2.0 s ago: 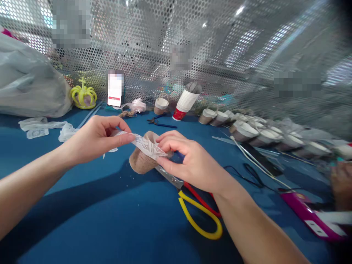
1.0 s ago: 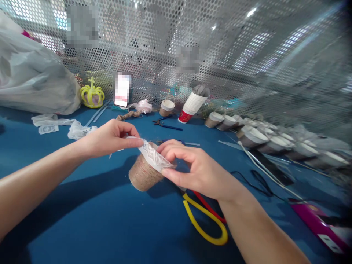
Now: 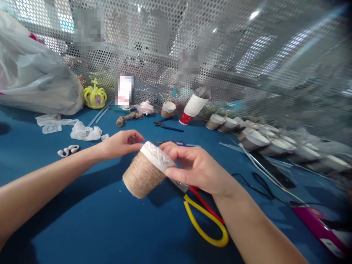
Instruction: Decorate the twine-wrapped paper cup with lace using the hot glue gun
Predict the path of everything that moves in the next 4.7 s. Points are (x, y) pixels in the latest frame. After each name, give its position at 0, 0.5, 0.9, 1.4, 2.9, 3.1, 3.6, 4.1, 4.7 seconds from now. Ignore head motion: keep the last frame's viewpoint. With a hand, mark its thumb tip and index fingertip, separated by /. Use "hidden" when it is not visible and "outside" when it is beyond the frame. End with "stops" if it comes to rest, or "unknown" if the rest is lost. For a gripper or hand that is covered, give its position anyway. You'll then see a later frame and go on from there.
twine-wrapped paper cup: (145, 172) (150, 149) (152, 153) (153, 158) (149, 157) (148, 154) (149, 154) (150, 157) (143, 160)
white lace strip: (157, 156) (157, 144) (160, 150) (160, 155) (161, 148) (159, 148) (158, 148) (158, 153) (150, 152)
left hand: (146, 145)/(143, 143) (159, 165)/(149, 136) (159, 169)/(151, 139) (156, 173)/(150, 137) (155, 148)/(159, 147) (157, 155)/(152, 139) (156, 169)/(148, 131) (153, 171)/(153, 134) (147, 140)/(141, 146)
right hand: (165, 171)/(169, 171) (159, 155)/(157, 154) (161, 147)/(159, 151) (161, 147)/(162, 145) (194, 145)/(157, 147) (186, 136)/(163, 139) (156, 150)/(157, 153) (157, 153)/(156, 154) (159, 163)/(159, 163)

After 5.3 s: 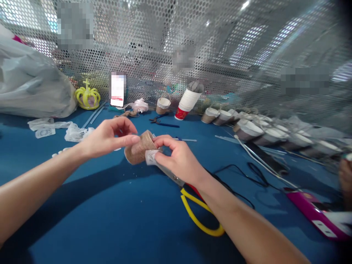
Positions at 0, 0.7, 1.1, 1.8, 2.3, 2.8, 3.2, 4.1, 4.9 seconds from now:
twine-wrapped paper cup: (140, 149) (137, 150) (141, 146) (134, 151) (133, 149) (134, 152) (134, 151) (134, 149) (132, 145)
white lace strip: (151, 157) (146, 155) (148, 160) (133, 167) (133, 166) (134, 168) (134, 167) (137, 164) (136, 158)
blue hot glue gun: (176, 139) (176, 139) (175, 142) (170, 146) (167, 150) (168, 146) (167, 146) (168, 144) (170, 147)
left hand: (141, 144)/(135, 139) (147, 145)/(144, 142) (150, 158)/(143, 142) (137, 161)/(133, 147) (137, 160)/(132, 146) (138, 163)/(134, 147) (137, 162)/(134, 147) (140, 160)/(136, 148) (138, 155)/(135, 146)
right hand: (153, 153)/(153, 152) (187, 134)/(185, 139) (179, 151)/(180, 150) (170, 158)/(178, 168) (169, 162)/(181, 173) (169, 157)/(183, 169) (168, 157)/(182, 169) (168, 155)/(181, 169) (172, 158)/(184, 168)

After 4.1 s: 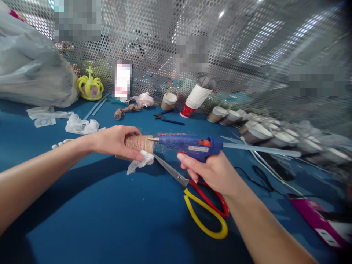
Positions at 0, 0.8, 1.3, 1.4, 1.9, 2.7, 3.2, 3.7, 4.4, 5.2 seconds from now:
twine-wrapped paper cup: (139, 145) (137, 140) (137, 141) (137, 141) (140, 145) (138, 141) (142, 147) (142, 143) (140, 137) (143, 141)
white lace strip: (141, 161) (141, 155) (142, 154) (141, 156) (142, 161) (142, 156) (144, 164) (143, 161) (144, 156) (145, 160)
blue hot glue gun: (193, 145) (197, 149) (200, 147) (200, 146) (197, 144) (198, 150) (199, 142) (200, 144) (200, 148) (201, 143)
left hand: (145, 158)/(141, 144) (143, 152)/(139, 142) (142, 153)/(141, 141) (143, 155)/(141, 142) (144, 160)/(141, 144) (145, 152)/(142, 143) (148, 163)/(146, 140) (147, 160)/(145, 135) stops
right hand: (177, 154)/(190, 170) (181, 158)/(194, 170) (183, 157)/(196, 170) (184, 156)/(198, 171) (182, 153)/(194, 170) (181, 159)/(194, 171) (183, 151)/(192, 166) (182, 154)/(192, 168) (183, 158)/(194, 170) (184, 152)/(193, 166)

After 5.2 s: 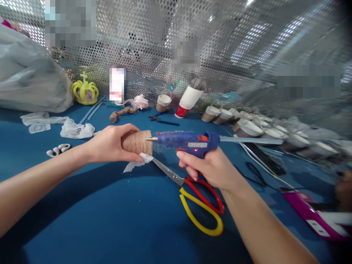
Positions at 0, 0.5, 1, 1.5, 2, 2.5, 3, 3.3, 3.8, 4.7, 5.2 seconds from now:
twine-wrapped paper cup: (137, 143) (137, 143) (134, 140) (136, 140) (139, 142) (156, 132) (150, 139) (139, 149) (132, 159) (130, 164) (129, 167)
white lace strip: (139, 161) (139, 161) (144, 150) (147, 150) (148, 153) (165, 135) (156, 148) (139, 142) (137, 138) (138, 148) (139, 155)
blue hot glue gun: (190, 142) (197, 134) (178, 137) (177, 143) stops
left hand: (142, 159)/(139, 135) (143, 157)/(139, 132) (143, 143)/(140, 138) (145, 146)/(141, 138) (148, 150)/(142, 140) (144, 157)/(160, 140) (143, 157)/(153, 163) (139, 135)/(139, 132) (134, 119)/(128, 121) (140, 129)/(133, 129) (142, 140)/(136, 137)
right hand: (176, 151)/(185, 164) (182, 143)/(181, 150) (175, 138)/(180, 148) (160, 154)/(154, 142) (155, 151)/(152, 149) (168, 135)/(169, 137) (160, 143)/(161, 145) (153, 154)/(154, 154) (148, 164)/(152, 167) (148, 169)/(154, 174) (148, 174)/(157, 179)

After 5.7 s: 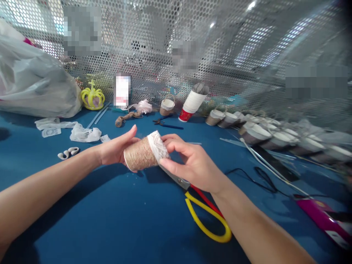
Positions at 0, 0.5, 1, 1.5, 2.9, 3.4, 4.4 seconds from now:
white lace strip: (158, 147) (157, 143) (159, 148) (161, 153) (159, 147) (163, 148) (150, 150)
right hand: (161, 160)/(164, 163) (175, 135)/(176, 146) (170, 147)/(157, 141) (168, 143)/(160, 136) (175, 145)/(161, 145) (175, 132)/(176, 141) (157, 162)/(162, 168)

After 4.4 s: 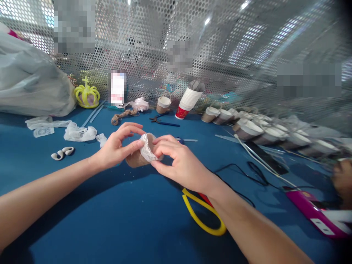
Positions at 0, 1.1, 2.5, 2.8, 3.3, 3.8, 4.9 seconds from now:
twine-wrapped paper cup: (140, 153) (141, 143) (139, 152) (139, 153) (141, 154) (141, 152) (144, 152)
white lace strip: (147, 148) (149, 155) (141, 169) (140, 168) (142, 169) (142, 168) (146, 167)
blue hot glue gun: (179, 141) hidden (187, 137) (185, 149) (181, 150) (186, 147) (185, 146)
left hand: (143, 142)/(143, 135) (151, 150)/(144, 140) (148, 163)/(138, 149) (147, 162)/(136, 152) (148, 162)/(138, 150) (147, 161)/(144, 137) (148, 164)/(146, 143)
right hand: (155, 160)/(160, 166) (159, 157)/(160, 151) (179, 147)/(180, 151) (174, 159)/(175, 164) (172, 158)/(177, 167) (174, 156)/(179, 164) (175, 155)/(178, 164)

